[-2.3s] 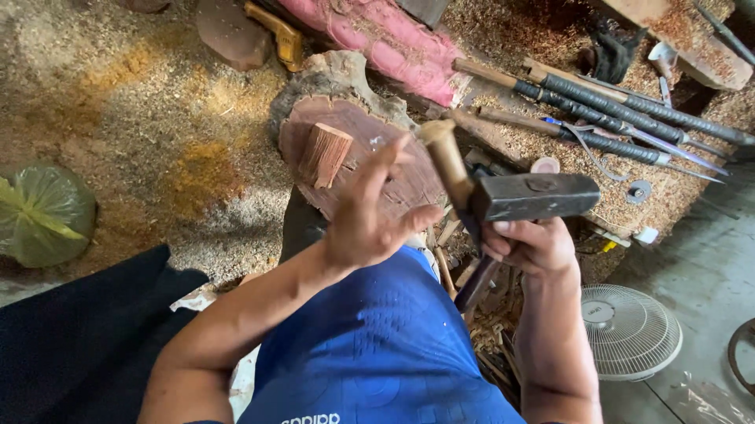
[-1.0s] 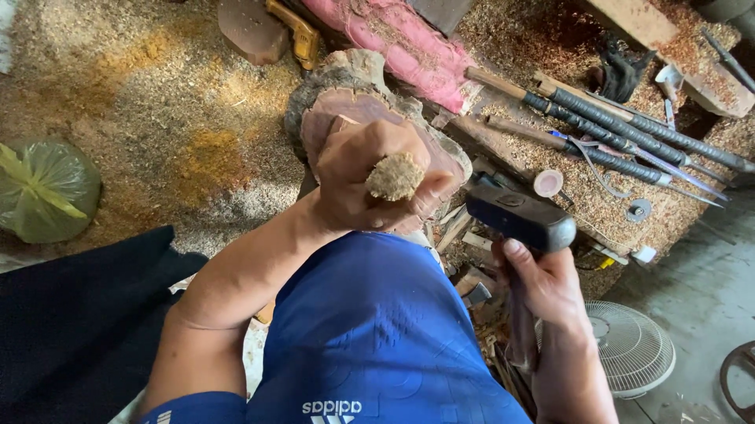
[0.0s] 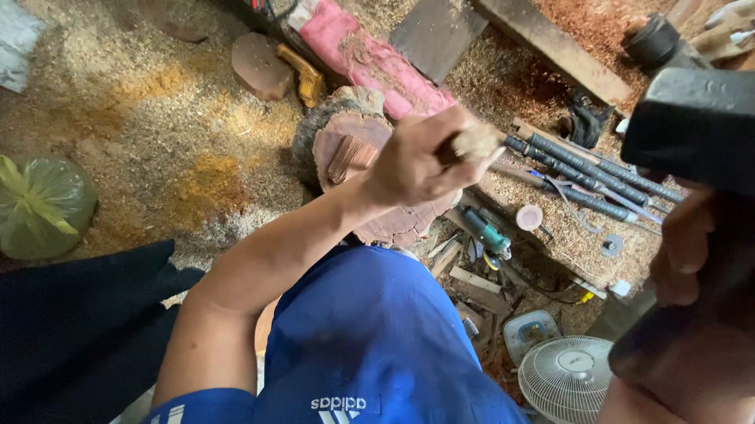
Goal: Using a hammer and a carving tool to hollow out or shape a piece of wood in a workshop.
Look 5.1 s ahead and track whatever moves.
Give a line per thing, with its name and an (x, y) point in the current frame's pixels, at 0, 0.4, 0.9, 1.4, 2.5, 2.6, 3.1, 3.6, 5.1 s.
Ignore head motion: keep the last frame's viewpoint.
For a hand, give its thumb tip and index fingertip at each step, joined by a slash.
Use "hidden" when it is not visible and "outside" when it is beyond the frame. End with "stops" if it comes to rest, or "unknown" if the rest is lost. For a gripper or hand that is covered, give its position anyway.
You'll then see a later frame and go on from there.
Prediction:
steel hammer with dark wooden handle: (696, 147) (614, 163) (590, 106) (583, 169) (586, 170) (593, 169) (601, 183) (598, 183) (545, 186)
wooden-handled chisel: (460, 150) (440, 162) (413, 151) (344, 177) (398, 203) (416, 217) (420, 192) (414, 197) (431, 206)
left hand: (487, 152)/(469, 158) (447, 180)/(446, 167) (433, 161)/(414, 165) (390, 162)/(379, 167) (431, 196)/(414, 164) (458, 228)/(433, 190) (464, 185)/(434, 169) (458, 185)/(427, 173) (454, 209)/(449, 201)
right hand: (666, 214)/(634, 186) (588, 230)/(564, 200) (549, 174)/(546, 202) (589, 194)/(564, 180) (591, 195)/(561, 177) (593, 193)/(563, 174) (603, 216)/(568, 197) (598, 213)/(568, 190) (555, 229)/(557, 227)

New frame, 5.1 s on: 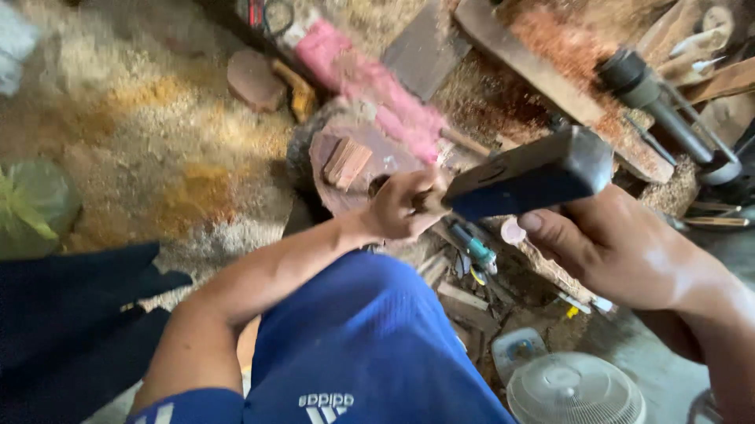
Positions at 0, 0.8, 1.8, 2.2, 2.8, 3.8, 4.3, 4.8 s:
steel hammer with dark wooden handle: (531, 177) (542, 178) (548, 219) (530, 193) (481, 187) (495, 261) (500, 254) (499, 253)
wooden-handled chisel: (425, 201) (392, 145) (397, 196) (389, 113) (448, 181) (494, 256) (498, 247) (498, 246)
small faceted wooden plug: (347, 163) (347, 163) (347, 163) (347, 163) (347, 163) (393, 167) (393, 166) (400, 155)
left hand: (447, 204)/(442, 197) (413, 149)/(402, 157) (413, 180)/(409, 188) (440, 125)/(429, 139) (449, 166)/(450, 166) (395, 197)/(391, 154) (398, 197)/(389, 154) (407, 197)/(399, 133)
right hand: (541, 215)/(543, 217) (546, 195)/(522, 195) (559, 227)/(526, 232) (510, 229)/(505, 213) (453, 235)/(460, 209) (483, 266)/(488, 257) (486, 256)/(492, 249) (486, 256)/(493, 247)

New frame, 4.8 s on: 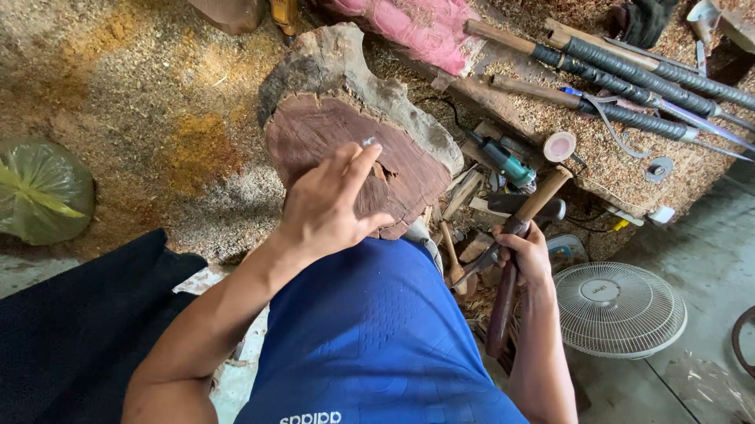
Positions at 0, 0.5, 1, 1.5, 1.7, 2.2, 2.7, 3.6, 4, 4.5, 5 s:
steel hammer with dark wooden handle: (516, 233) (504, 229) (512, 223) (508, 226) (507, 227) (505, 231) (504, 233) (507, 230) (501, 241) (499, 245) (511, 238)
wooden-handled chisel: (516, 224) (504, 223) (511, 216) (507, 218) (506, 219) (502, 223) (503, 224) (506, 222) (501, 231) (498, 234) (508, 231)
small faceted wooden plug: (373, 190) (368, 201) (363, 201) (334, 169) (334, 165) (371, 186) (374, 182) (377, 189) (375, 191) (388, 187) (379, 193)
left hand: (391, 225)/(371, 153) (371, 216)/(370, 188) (361, 219)/(361, 210) (330, 183)/(340, 169) (355, 199)/(343, 160) (397, 212)/(359, 172) (404, 203)/(368, 163) (399, 200)/(366, 174) (347, 197)/(380, 187) (375, 183)/(398, 180) (380, 214)/(380, 169)
right hand: (499, 237)/(509, 224) (489, 236)/(497, 224) (495, 231)/(504, 214) (491, 234)/(500, 219) (490, 234)/(498, 221) (487, 236)/(496, 222) (487, 235)/(497, 223) (489, 237)/(497, 225) (486, 241)/(494, 230) (484, 245)/(493, 235) (490, 249)/(500, 229)

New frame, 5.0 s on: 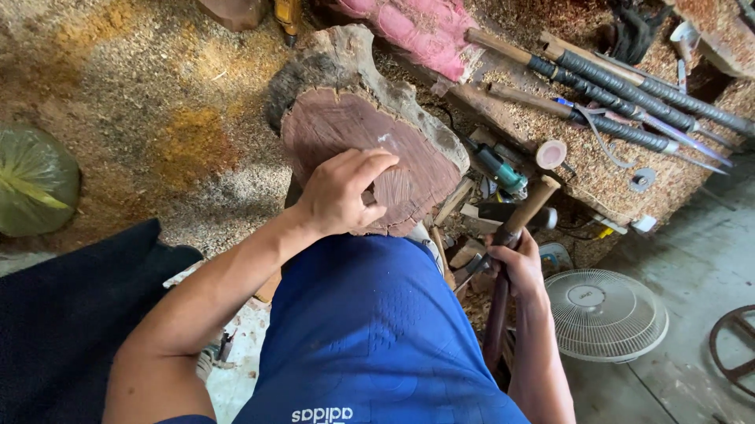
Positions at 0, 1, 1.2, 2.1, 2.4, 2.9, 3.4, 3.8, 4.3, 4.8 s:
steel hammer with dark wooden handle: (510, 239) (475, 247) (426, 218) (411, 206) (502, 175) (537, 219) (448, 165) (524, 163) (524, 194) (509, 200)
wooden-handled chisel: (507, 232) (447, 302) (387, 229) (378, 235) (480, 190) (528, 229) (439, 187) (526, 187) (527, 208) (509, 218)
small faceted wooden plug: (389, 186) (387, 190) (383, 179) (383, 179) (383, 179) (383, 179) (359, 184) (419, 223) (316, 125) (325, 163)
left hand: (388, 208)/(392, 161) (385, 207)/(387, 167) (350, 194)/(354, 155) (293, 161)/(279, 135) (349, 195)/(337, 159) (387, 202)/(381, 138) (337, 211)/(326, 138) (411, 214)/(408, 207) (309, 135)/(302, 117) (298, 166)/(318, 154)
right hand: (490, 249)/(499, 230) (431, 280)/(406, 220) (430, 262)/(411, 213) (419, 255)/(405, 205) (472, 224)/(466, 179) (510, 247)/(517, 239) (454, 221)/(434, 189) (509, 211)/(509, 170) (506, 236)/(509, 218) (491, 241)/(495, 215)

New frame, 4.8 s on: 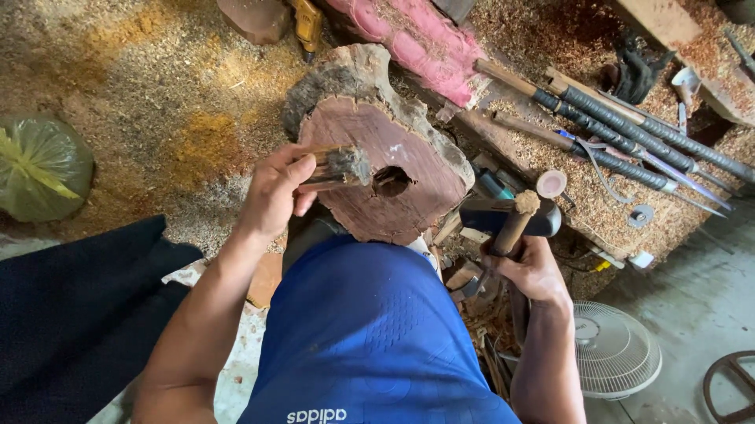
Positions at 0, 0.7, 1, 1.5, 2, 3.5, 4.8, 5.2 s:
steel hammer with dark wooden handle: (507, 221) (494, 231) (487, 238) (485, 237) (485, 238) (527, 271) (553, 387) (676, 368)
wooden-handled chisel: (506, 239) (500, 248) (481, 259) (481, 257) (491, 256) (424, 266) (396, 288) (389, 227)
small faceted wooden plug: (333, 168) (304, 147) (318, 153) (317, 149) (325, 145) (330, 179) stops
left hand: (308, 165)/(329, 157) (283, 154)/(289, 140) (307, 152)/(304, 145) (324, 163)/(299, 128) (328, 163)/(294, 123) (467, 261)/(460, 250) (423, 284)/(425, 283) (421, 237)/(408, 235)
right hand: (488, 260)/(493, 236) (486, 272)/(487, 248) (474, 282)/(473, 249) (471, 278)/(470, 245) (477, 282)/(477, 254) (511, 295)/(515, 268) outside/(480, 366) (574, 410)/(550, 371)

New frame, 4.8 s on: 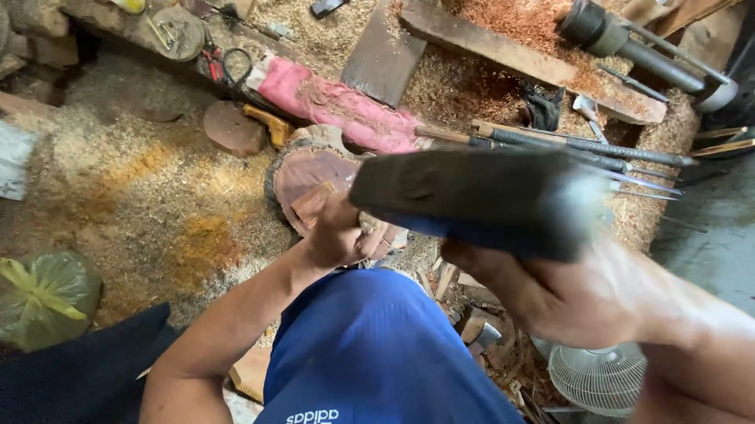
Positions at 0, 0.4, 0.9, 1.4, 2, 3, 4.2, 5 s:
steel hammer with dark wooden handle: (478, 206) (555, 162) (562, 186) (541, 206) (463, 247) (449, 139) (533, 171) (564, 235)
wooden-handled chisel: (368, 224) (356, 193) (310, 215) (345, 211) (383, 237) (364, 190) (356, 219) (376, 198)
left hand: (388, 213)/(389, 212) (382, 192)/(373, 197) (365, 203)/(346, 208) (392, 207)/(365, 214) (403, 225)/(394, 226) (380, 186)/(366, 195) (379, 221)/(366, 212) (383, 204)/(372, 203)
right hand: (451, 255)/(431, 226) (512, 232)/(490, 220) (549, 214)/(527, 195) (533, 232)/(516, 218) (501, 277)/(493, 245) (470, 193)/(474, 184) (529, 191)/(512, 184) (510, 253)/(508, 226)

